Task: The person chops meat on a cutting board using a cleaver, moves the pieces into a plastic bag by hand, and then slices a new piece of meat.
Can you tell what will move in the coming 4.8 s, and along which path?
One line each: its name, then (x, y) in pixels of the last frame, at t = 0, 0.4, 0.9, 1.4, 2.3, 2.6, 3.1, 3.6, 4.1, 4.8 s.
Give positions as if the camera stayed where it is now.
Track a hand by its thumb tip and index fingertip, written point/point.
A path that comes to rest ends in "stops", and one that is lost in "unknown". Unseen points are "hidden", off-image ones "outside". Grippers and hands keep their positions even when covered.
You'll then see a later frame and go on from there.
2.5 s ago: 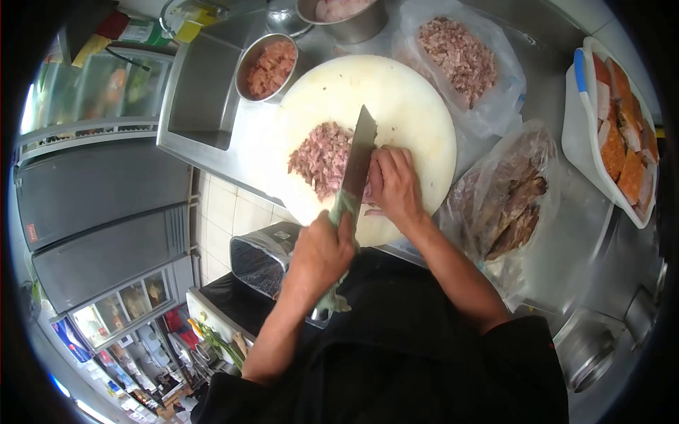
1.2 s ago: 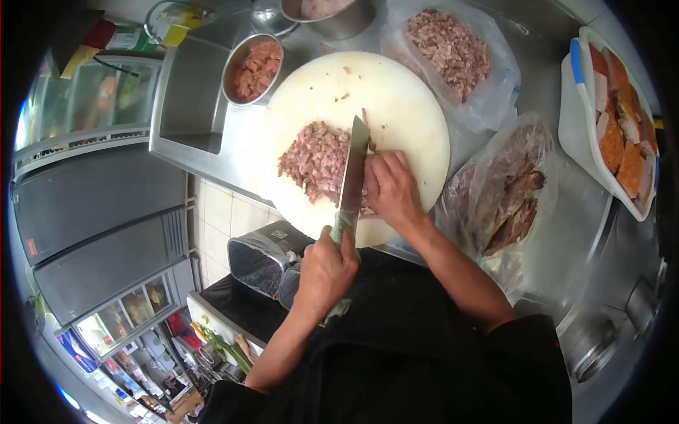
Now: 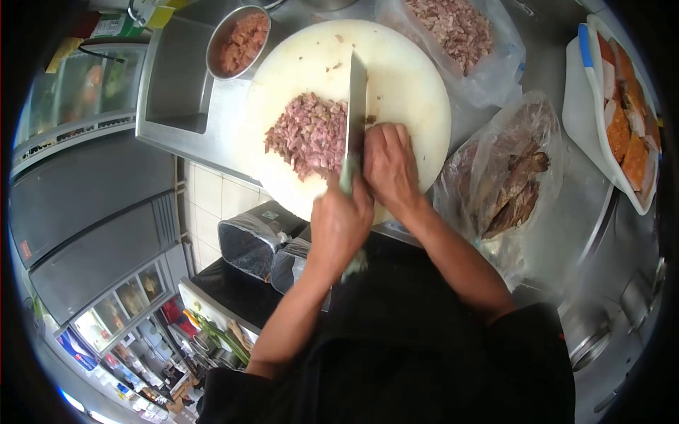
cleaver with green cloth-wrapped handle: (355, 119) (283, 104) (253, 164) (277, 160) (352, 155) (359, 78) (360, 137) (360, 135) (358, 78) (363, 119)
pile of chopped meat: (308, 136) (308, 136) (308, 136) (321, 160) (308, 135) stops
left hand: (358, 174)/(351, 184) (286, 166)/(295, 168) (252, 215)/(266, 214) (269, 217)/(281, 214) (345, 218)/(332, 225) (357, 128)/(348, 138) (360, 195)/(348, 199) (353, 190)/(339, 208) (349, 123)/(338, 145) (358, 180)/(346, 197)
right hand: (370, 148)/(370, 138) (356, 129)/(359, 121) (374, 111)/(367, 100) (370, 191)/(364, 131) (374, 144)/(374, 130) (375, 150)/(373, 134) (375, 146)/(376, 135) (382, 145)/(380, 137) (386, 151)/(382, 139) (392, 163)/(388, 146)

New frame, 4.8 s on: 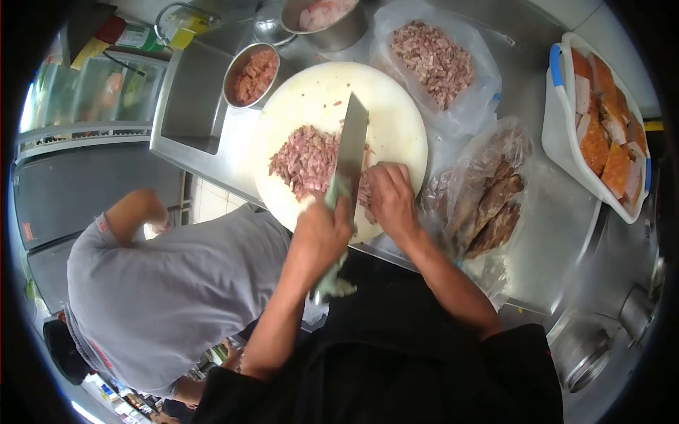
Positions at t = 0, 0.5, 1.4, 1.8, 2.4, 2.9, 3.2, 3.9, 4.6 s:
cleaver with green cloth-wrapped handle: (350, 148) (351, 118) (358, 145) (357, 171) (351, 138) (356, 167) (357, 114) (358, 137) (363, 130)
left hand: (344, 199)/(334, 214) (346, 159)/(335, 183) (359, 191)/(353, 202) (350, 221)/(344, 226) (340, 178)/(330, 201) (351, 220)/(344, 228) (355, 159)/(350, 174) (358, 185)/(353, 196) (371, 173)/(369, 187)
right hand: (376, 187)/(372, 172) (374, 189)/(373, 171) (378, 190)/(372, 181) (382, 189)/(375, 183) (383, 204)/(376, 187) (378, 192)/(372, 184) (384, 193)/(373, 186) (389, 187)/(384, 186) (392, 186)/(384, 184)

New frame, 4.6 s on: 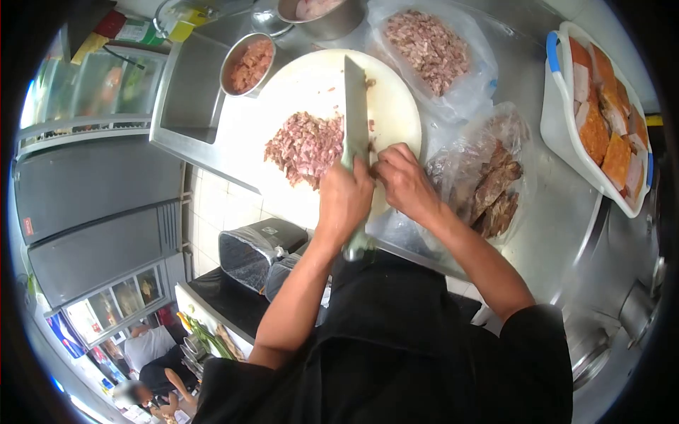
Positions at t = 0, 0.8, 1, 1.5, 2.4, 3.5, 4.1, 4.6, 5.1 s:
cleaver with green cloth-wrapped handle: (355, 114) (274, 127) (270, 125) (290, 133) (277, 226) (388, 115) (369, 68) (354, 73) (349, 64)
pile of chopped meat: (306, 147) (306, 147) (306, 147) (283, 168) (288, 156) (287, 137) stops
left hand: (363, 157)/(362, 171) (270, 161)/(283, 179) (262, 165)/(271, 179) (271, 174)/(261, 168) (258, 243)/(262, 250) (377, 128)/(381, 140) (343, 78)/(352, 81) (333, 83)/(342, 89) (334, 79)/(347, 87)
right hand: (385, 171)/(377, 169) (343, 144)/(342, 137) (338, 79)/(340, 68) (316, 172)/(327, 119) (307, 186)/(324, 134) (397, 68)/(409, 38) (366, 29)/(383, 24) (434, 18)/(441, 20) outside

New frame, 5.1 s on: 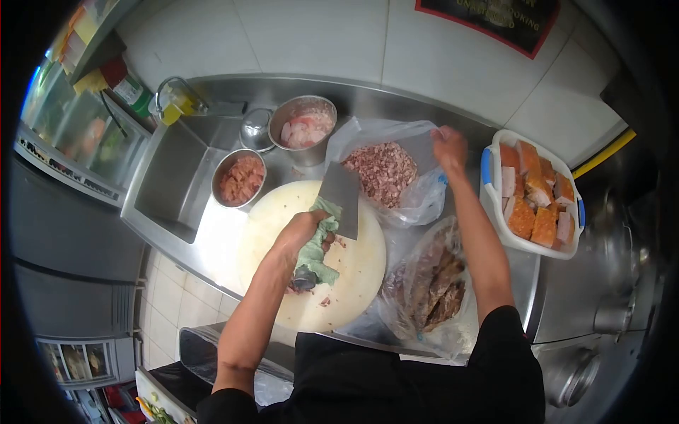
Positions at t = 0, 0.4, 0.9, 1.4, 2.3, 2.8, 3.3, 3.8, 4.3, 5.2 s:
cleaver with green cloth-wrapped handle: (337, 200) (328, 208) (245, 271) (241, 302) (286, 317) (346, 249) (262, 244) (264, 252) (286, 270) (235, 297)
pile of chopped meat: (330, 244) (330, 244) (281, 266) (290, 269) (284, 264) (288, 261) (288, 261) (288, 261) (296, 283) (289, 280)
left hand: (325, 211)/(335, 218) (309, 225)/(319, 235) (244, 318)/(233, 307) (232, 337)/(238, 337) (274, 336)/(277, 341) (334, 265)/(337, 269) (253, 294)/(251, 287) (246, 297)/(238, 286) (248, 296)/(247, 288) (233, 328)/(237, 333)
right hand: (431, 127)/(433, 131) (419, 148)/(433, 136) (297, 260)/(305, 230) (308, 282)/(324, 242) (283, 281)/(285, 264) (352, 198)/(358, 179) (382, 149)/(389, 150) (299, 218)/(300, 201) (321, 302)/(328, 256) (283, 288)/(297, 255)

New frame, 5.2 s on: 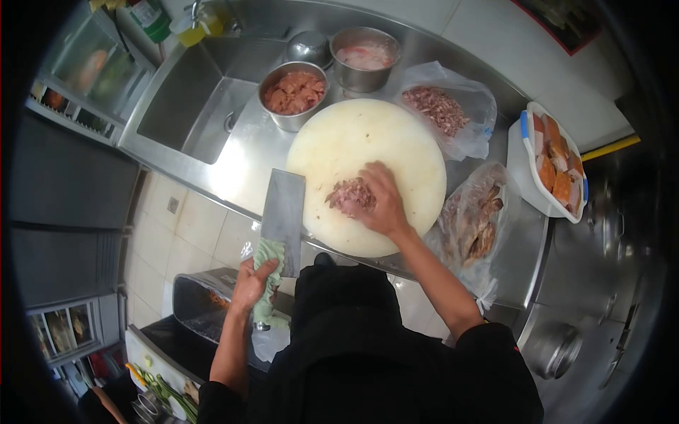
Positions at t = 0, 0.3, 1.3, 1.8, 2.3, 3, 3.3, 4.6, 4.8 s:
cleaver with green cloth-wrapped handle: (282, 217) (303, 217) (435, 131) (336, 169) (324, 179) (319, 187) (313, 193) (308, 204) (305, 204)
pile of chopped meat: (351, 197) (349, 195) (430, 100) hidden hidden hidden hidden hidden hidden
dark brown strip of cured meat: (483, 240) (483, 240) (483, 240) (483, 240) (487, 239) (507, 233) (553, 200) (487, 238) (487, 238)
long pinkish-brown slab of meat: hidden hidden hidden (500, 215) (500, 215) hidden hidden (479, 204) (487, 213)
left hand: (276, 256)/(279, 264) (300, 253)/(304, 265) (428, 161)/(428, 168) (329, 209)/(325, 213) (313, 215)/(311, 218) (308, 222)/(303, 223) (305, 229)/(305, 232) (304, 242)/(304, 247) (302, 242)/(301, 246)
right hand: (344, 205)/(362, 169) (332, 203)/(359, 167) (434, 94)/(437, 88) (466, 108)/(466, 103) (459, 231)/(482, 228) (510, 227)/(505, 224) (559, 198)/(557, 187) (456, 203)/(471, 202) (475, 206)/(475, 206)

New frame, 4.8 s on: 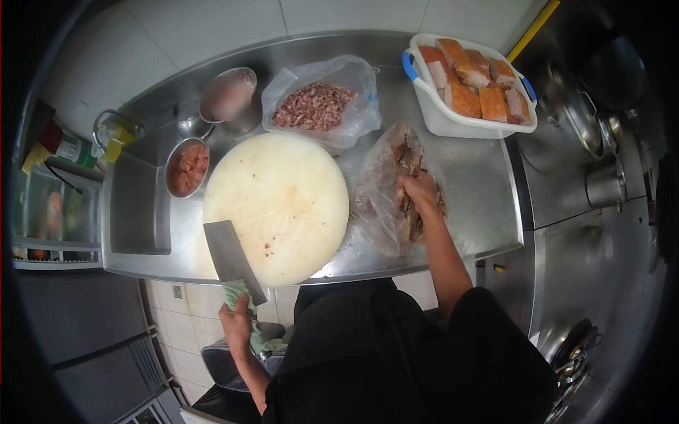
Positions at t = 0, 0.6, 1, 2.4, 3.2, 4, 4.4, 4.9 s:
cleaver with green cloth-wrapped handle: (231, 261) (231, 260) (232, 261) (235, 266) (236, 269) (235, 259) (241, 243) (247, 239)
long pinkish-brown slab of meat: (412, 180) (456, 199) (326, 201) (264, 204) (264, 215) (260, 210) (264, 199) (268, 196)
left hand: (242, 292)/(246, 295) (242, 293)/(247, 297) (245, 294)/(248, 293) (253, 302)/(254, 302) (259, 299)/(260, 300) (253, 301)/(250, 306) (255, 295)/(248, 301) (259, 290)/(250, 292)
right hand: (399, 178)/(403, 176) (469, 178)/(454, 173) (346, 219)/(327, 177) (256, 254)/(246, 236) (281, 234)/(259, 227) (258, 237)/(249, 224) stops

